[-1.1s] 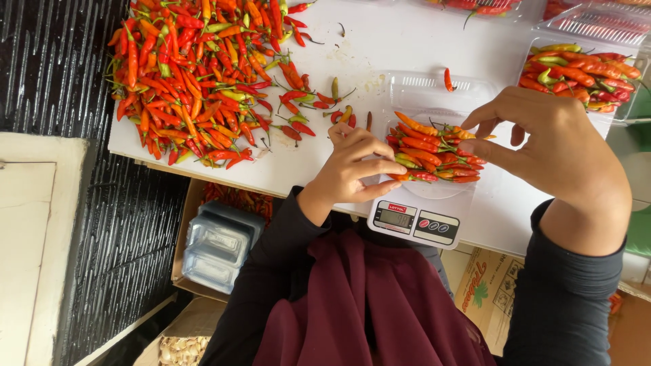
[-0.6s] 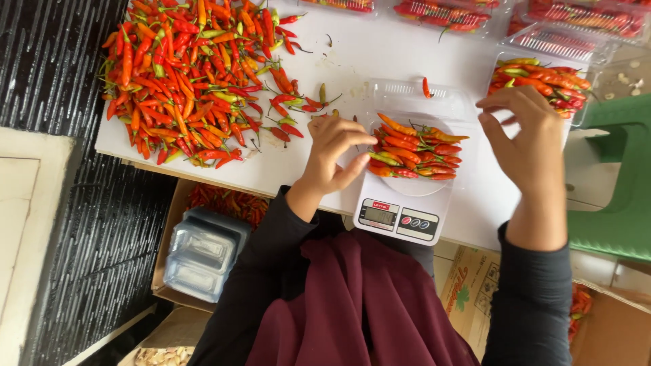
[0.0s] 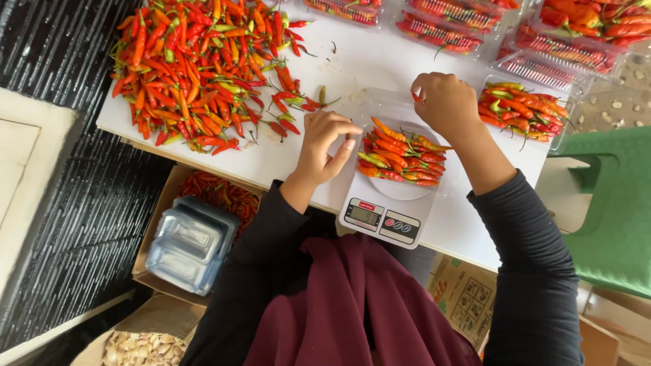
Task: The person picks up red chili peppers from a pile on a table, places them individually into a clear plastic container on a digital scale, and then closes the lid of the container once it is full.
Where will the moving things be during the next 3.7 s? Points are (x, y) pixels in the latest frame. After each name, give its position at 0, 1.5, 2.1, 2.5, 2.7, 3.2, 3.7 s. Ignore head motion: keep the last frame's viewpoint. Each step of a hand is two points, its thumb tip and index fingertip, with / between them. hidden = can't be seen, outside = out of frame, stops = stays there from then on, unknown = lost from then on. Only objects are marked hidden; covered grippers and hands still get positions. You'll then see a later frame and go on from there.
small red chili pepper: (416, 97) (426, 181) (439, 181) hidden hidden hidden hidden
left hand: (352, 141)/(362, 133) (417, 185)/(427, 178) (433, 183)/(435, 179) (413, 174)/(417, 166) (380, 145)/(384, 124) (352, 125)/(355, 85) (362, 168)/(349, 130)
right hand: (421, 102)/(418, 94) (429, 185)/(436, 183) (443, 185)/(444, 176) (446, 176)/(451, 167) (465, 167)/(477, 151) (484, 155)/(490, 126) (439, 183)/(466, 160)

